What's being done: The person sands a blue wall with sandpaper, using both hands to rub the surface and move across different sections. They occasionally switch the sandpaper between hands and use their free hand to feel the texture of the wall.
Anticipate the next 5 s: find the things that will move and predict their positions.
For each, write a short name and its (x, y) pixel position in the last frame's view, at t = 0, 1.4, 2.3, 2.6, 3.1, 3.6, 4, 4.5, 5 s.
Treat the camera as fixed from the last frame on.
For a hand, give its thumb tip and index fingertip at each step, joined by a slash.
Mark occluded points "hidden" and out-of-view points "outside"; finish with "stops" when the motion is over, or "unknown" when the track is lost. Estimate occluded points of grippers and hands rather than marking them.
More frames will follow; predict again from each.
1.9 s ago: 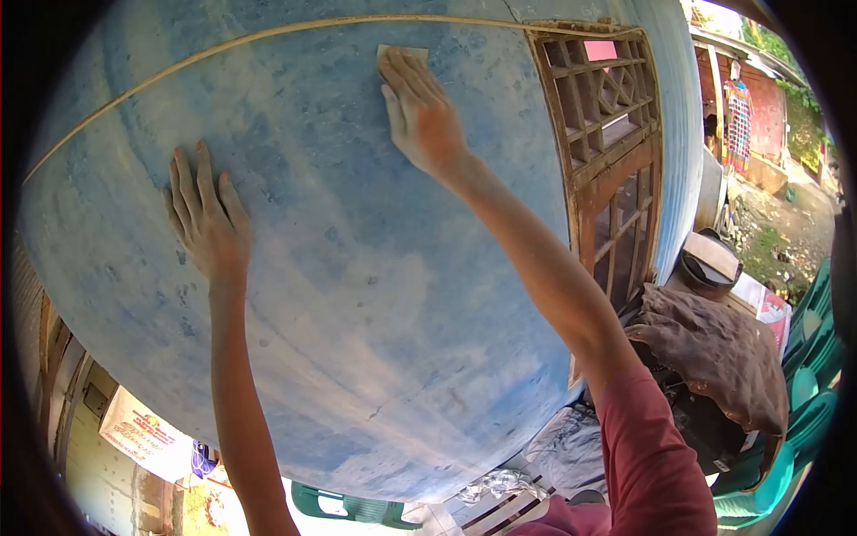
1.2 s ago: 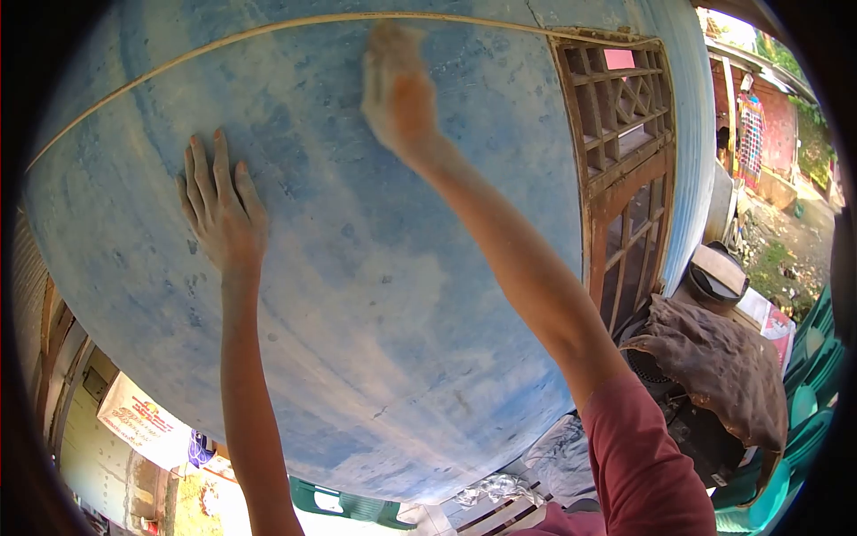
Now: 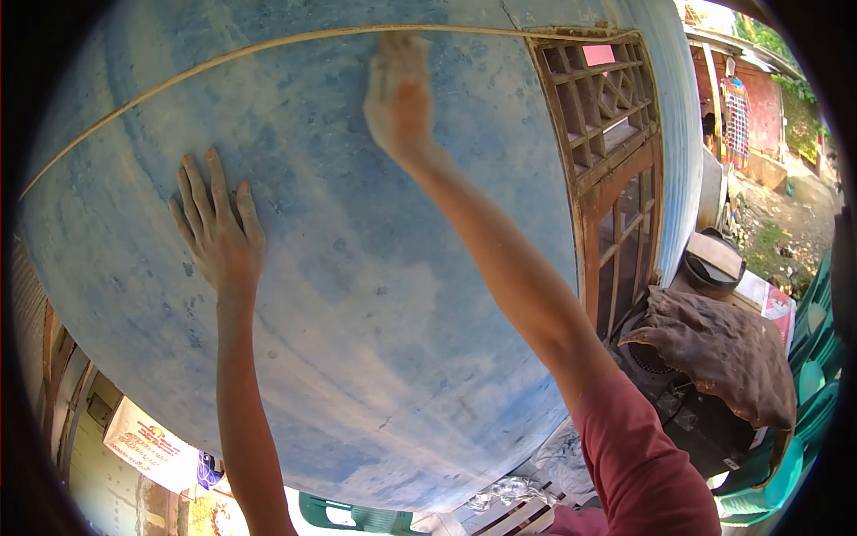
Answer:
small beige sandpaper sheet: (404, 54) (430, 59) (342, 38) (281, 119) (342, 121) (288, 181) (337, 132) (348, 261) (364, 251)
left hand: (245, 186)/(216, 150) (246, 186)/(215, 152) (201, 202)/(178, 168) (203, 214)/(172, 186) (215, 228)/(183, 199) (252, 274)/(216, 245) (254, 283)/(219, 255) (281, 309)/(243, 284) (288, 321)/(253, 295)
right hand: (372, 59)/(385, 31) (389, 82)/(388, 59) (314, 69)/(315, 39) (278, 153)/(261, 122) (323, 173)/(310, 136) (287, 217)/(274, 180) (330, 169)/(322, 130) (348, 298)/(328, 272) (361, 285)/(344, 257)

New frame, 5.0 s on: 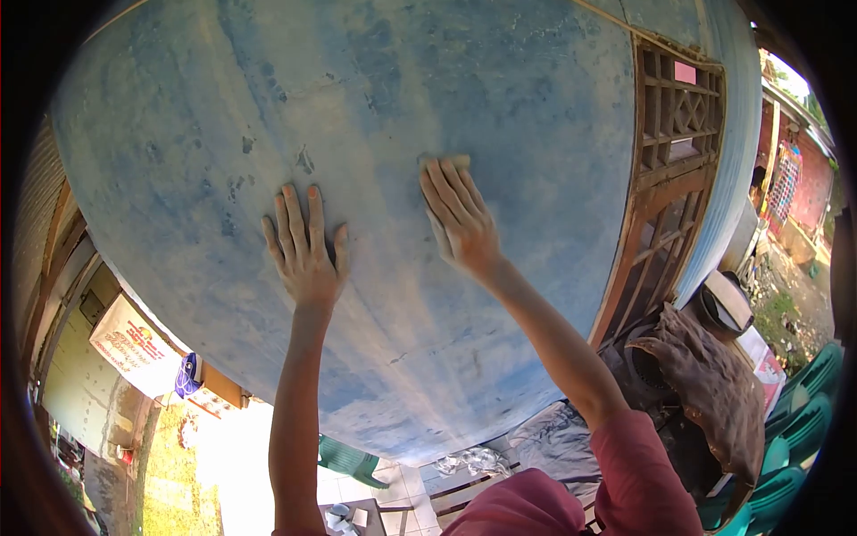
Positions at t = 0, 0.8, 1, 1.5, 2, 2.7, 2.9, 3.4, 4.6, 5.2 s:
small beige sandpaper sheet: (446, 173) (489, 60) (470, 95) (512, 73) (548, 113) (419, 119) (422, 116) (411, 104) outside (447, 6)
left hand: (343, 224)/(314, 188) (349, 242)/(320, 208) (348, 243)/(319, 209) (349, 244)/(320, 209) (378, 153)/(362, 105) (405, 171)/(396, 117) (436, 170)/(457, 124) (420, 143)/(446, 105) (449, 28)/outside (438, 41)/(463, 9)
right hand: (431, 206)/(425, 173) (491, 75)/(509, 44) (468, 122)/(472, 86) (457, 102)/(467, 65) (496, 136)/(510, 104) (415, 163)/(406, 120) (460, 172)/(451, 127) (587, 127)/(597, 99) (582, 137)/(595, 106) unknown

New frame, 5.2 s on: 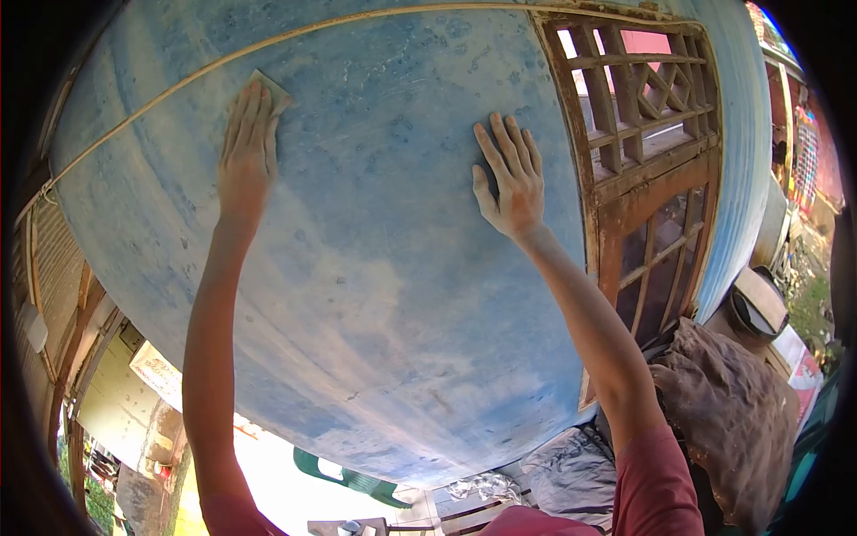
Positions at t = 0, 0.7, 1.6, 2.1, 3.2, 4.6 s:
small beige sandpaper sheet: (266, 96) (271, 76) (336, 131) (344, 95) (354, 100) (372, 86)
left hand: (275, 130)/(278, 93) (288, 104)/(292, 69) (333, 159)/(358, 125) (353, 129)/(375, 92) (346, 115)/(359, 82) (356, 114)/(377, 77)

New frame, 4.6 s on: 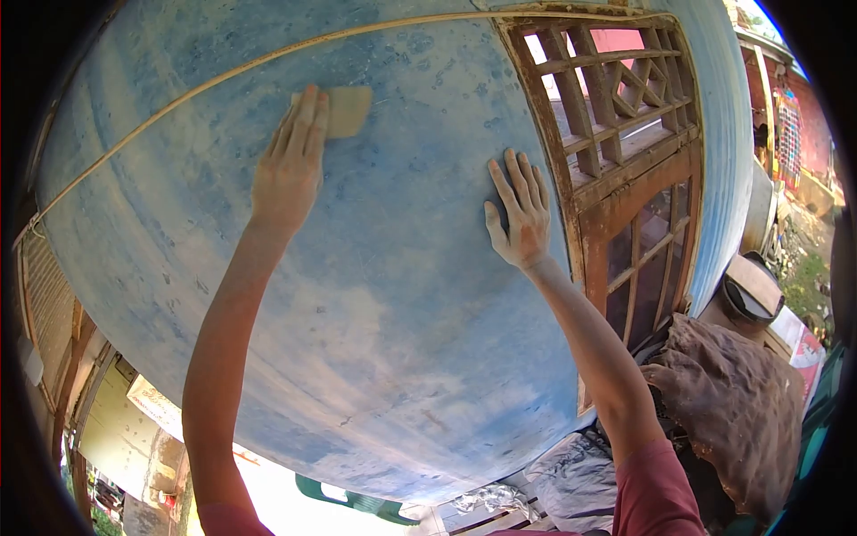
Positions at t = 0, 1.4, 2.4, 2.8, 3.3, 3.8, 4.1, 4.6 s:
small beige sandpaper sheet: (335, 111) (369, 144) (317, 54) (395, 111) (379, 76) (405, 62) (523, 265) (517, 310)
left hand: (322, 141)/(339, 101) (351, 168)/(378, 136) (336, 85)/(339, 47) (390, 135)/(405, 96) (382, 104)/(381, 65) (414, 85)/(409, 43) (510, 279)/(530, 254) (505, 317)/(524, 296)

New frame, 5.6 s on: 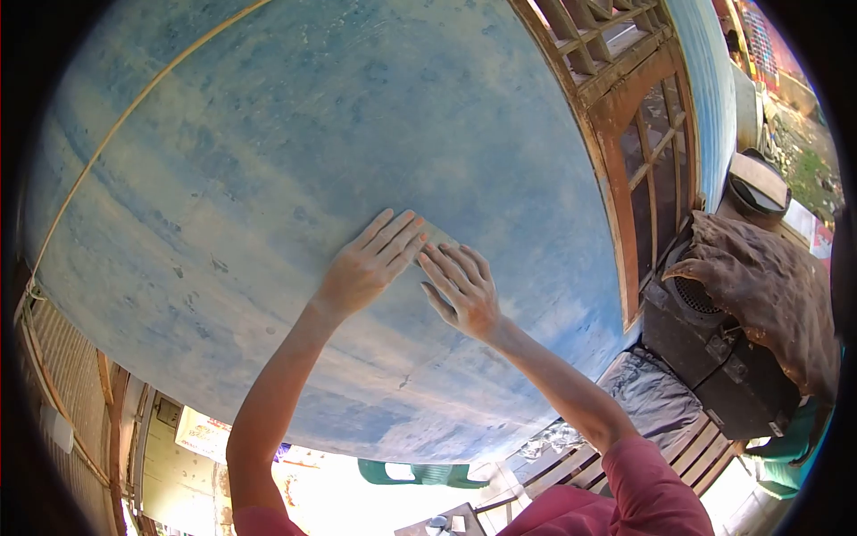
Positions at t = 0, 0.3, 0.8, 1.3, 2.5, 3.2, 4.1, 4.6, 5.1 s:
small beige sandpaper sheet: (428, 241) (320, 207) (323, 143) (357, 206) (587, 243) (508, 244) (547, 170) (565, 196) (588, 240)
left hand: (400, 258)/(422, 233) (301, 230)/(303, 195) (263, 192)/(250, 153) (309, 182)/(292, 143) (313, 187)/(290, 144) (381, 199)/(364, 154) (395, 199)/(383, 157) stops
right hand: (427, 284)/(422, 254) (333, 247)/(311, 225) (327, 176)/(309, 140) (368, 234)/(347, 207) (572, 246)/(592, 239) (502, 261)/(524, 238) (542, 184)/(548, 166) (569, 217)/(580, 198) (587, 253)/(596, 236)

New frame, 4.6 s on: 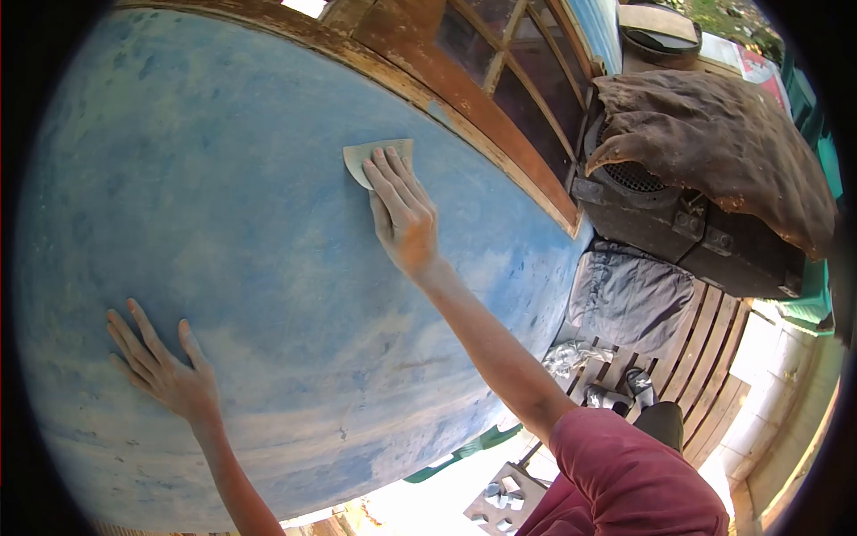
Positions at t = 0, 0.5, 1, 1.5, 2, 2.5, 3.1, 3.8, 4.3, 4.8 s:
small beige sandpaper sheet: (379, 162) (453, 189) (494, 210) (504, 226) (517, 193) (513, 193) (514, 246) (376, 262) (300, 238) (280, 244)
left hand: (178, 320)/(133, 298) (178, 319)/(135, 299) (193, 316)/(150, 291) (288, 290)/(265, 245) (288, 287)/(269, 243) (359, 261)/(345, 220) (358, 297)/(351, 261) (255, 357)/(221, 335) (204, 368)/(159, 356) (204, 370)/(160, 359)
right hand: (402, 183)/(398, 154) (460, 204)/(460, 181) (476, 222)/(477, 203) (473, 237)/(482, 215) (505, 204)/(512, 180) (506, 205)/(510, 189) (485, 246)/(491, 225) (388, 278)/(383, 253) (327, 253)/(307, 225) (308, 251)/(278, 229)

